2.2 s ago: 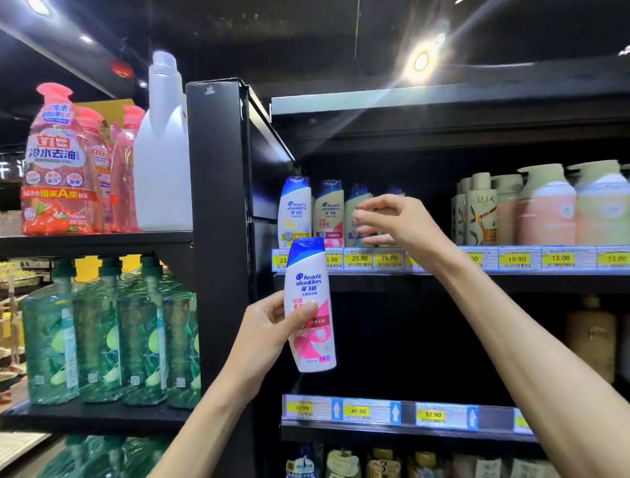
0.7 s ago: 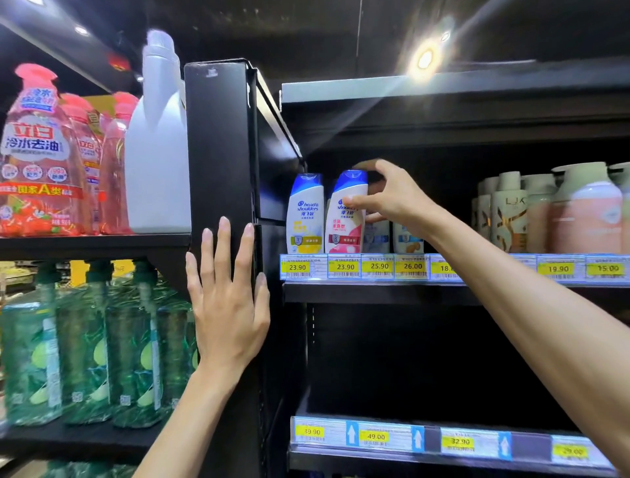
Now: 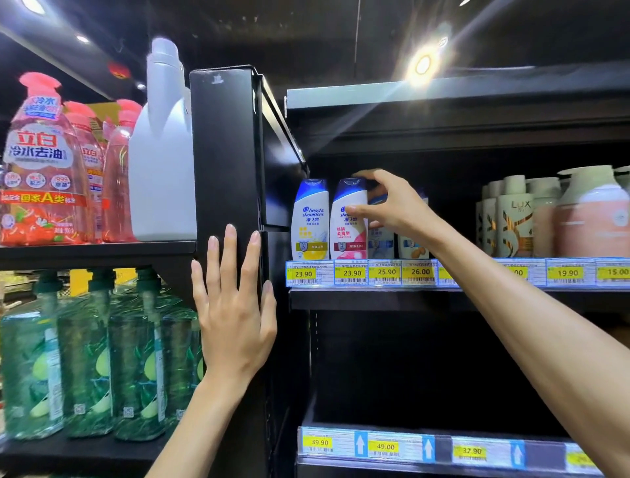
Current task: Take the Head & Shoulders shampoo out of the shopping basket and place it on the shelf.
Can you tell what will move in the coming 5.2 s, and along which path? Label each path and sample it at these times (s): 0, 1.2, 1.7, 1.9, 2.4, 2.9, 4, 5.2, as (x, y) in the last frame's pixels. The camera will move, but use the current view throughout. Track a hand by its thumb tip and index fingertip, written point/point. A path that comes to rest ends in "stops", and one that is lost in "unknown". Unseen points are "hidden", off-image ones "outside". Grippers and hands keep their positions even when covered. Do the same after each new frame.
left hand: (262, 282)/(248, 234) (278, 301)/(259, 242) (410, 459)/(373, 382) outside outside outside outside outside
right hand: (347, 209)/(353, 176) (445, 286)/(434, 258) outside/(517, 400) outside outside outside outside unknown

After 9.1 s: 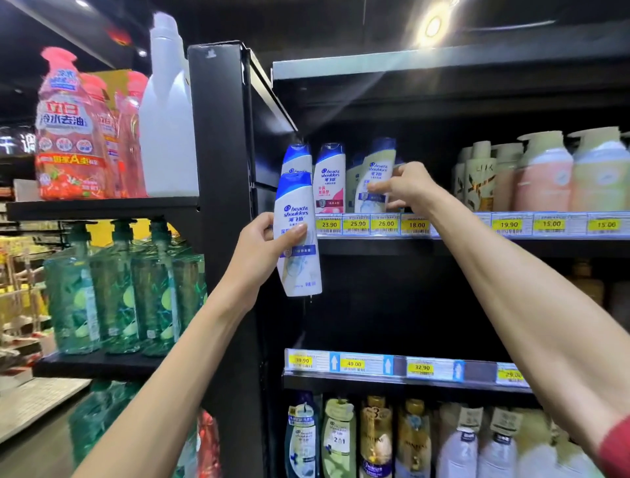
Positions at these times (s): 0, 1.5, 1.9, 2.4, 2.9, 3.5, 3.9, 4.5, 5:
Head & Shoulders bottle with blue bubble label: (375, 179) (363, 177) (363, 177) (363, 177) (363, 177) hidden hidden hidden hidden
Head & Shoulders bottle with blue bubble label: (297, 234) (312, 261) (351, 267) (393, 201) (383, 164) (367, 180) (366, 179) (366, 179) (364, 184)
left hand: (305, 226)/(295, 224) (321, 253)/(312, 244) (363, 264)/(347, 256) (346, 226)/(334, 214) (328, 230)/(319, 208) (325, 230)/(321, 210) stops
right hand: (366, 191)/(375, 184) (385, 171)/(392, 167) (370, 217)/(368, 215) (411, 167)/(415, 163) (387, 136)/(398, 125) (365, 165)/(382, 152) (364, 188)/(376, 175) (365, 189)/(377, 180) (397, 203)/(406, 202)

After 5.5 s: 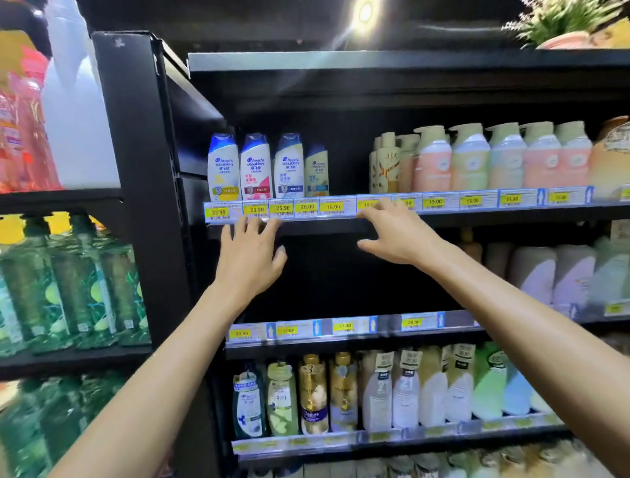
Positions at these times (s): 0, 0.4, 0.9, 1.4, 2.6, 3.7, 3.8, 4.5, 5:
left hand: (278, 247)/(271, 222) (322, 371)/(308, 334) outside outside outside outside outside outside outside
right hand: (361, 241)/(360, 212) (404, 375)/(396, 338) outside outside outside outside outside outside outside

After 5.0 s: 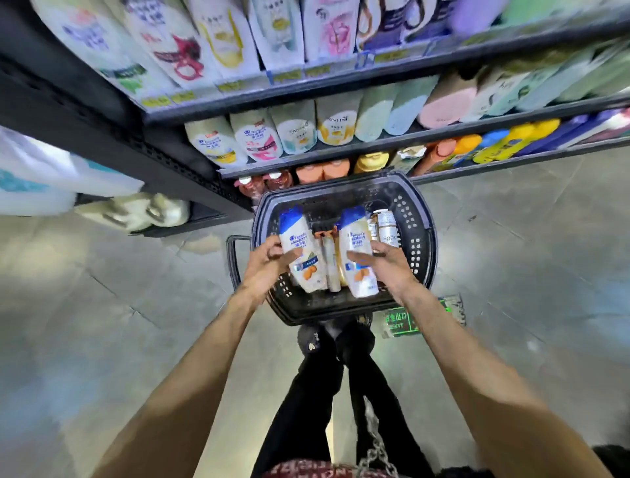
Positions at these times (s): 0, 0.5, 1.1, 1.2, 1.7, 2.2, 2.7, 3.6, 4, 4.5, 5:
Head & Shoulders bottle with almond label: (357, 251) (344, 245) hidden hidden hidden hidden hidden hidden hidden hidden hidden
Head & Shoulders bottle with almond label: (302, 250) (241, 266) hidden hidden hidden hidden hidden hidden hidden hidden hidden
left hand: (300, 253)/(295, 245) (229, 258)/(243, 238) unknown
right hand: (347, 257)/(353, 250) (336, 233)/(331, 240) unknown

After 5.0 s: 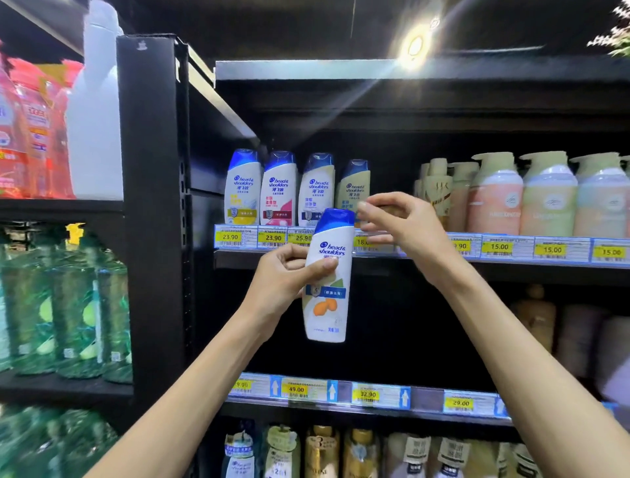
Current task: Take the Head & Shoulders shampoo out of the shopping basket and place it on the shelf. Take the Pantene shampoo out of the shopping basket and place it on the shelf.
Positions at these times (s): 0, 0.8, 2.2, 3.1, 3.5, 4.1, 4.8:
Head & Shoulders bottle with almond label: (329, 276) (398, 172) (355, 193) (355, 192) (355, 192) (355, 192) hidden
left hand: (336, 262)/(323, 256) (312, 255)/(301, 224) (307, 255)/(296, 224) (308, 255)/(296, 225) (307, 258)/(295, 225) (313, 351)/(310, 297) outside
right hand: (359, 207)/(364, 204) (422, 133)/(422, 140) (356, 201)/(363, 154) (369, 202)/(384, 165) (405, 241)/(403, 212) (400, 365)/(392, 321) outside

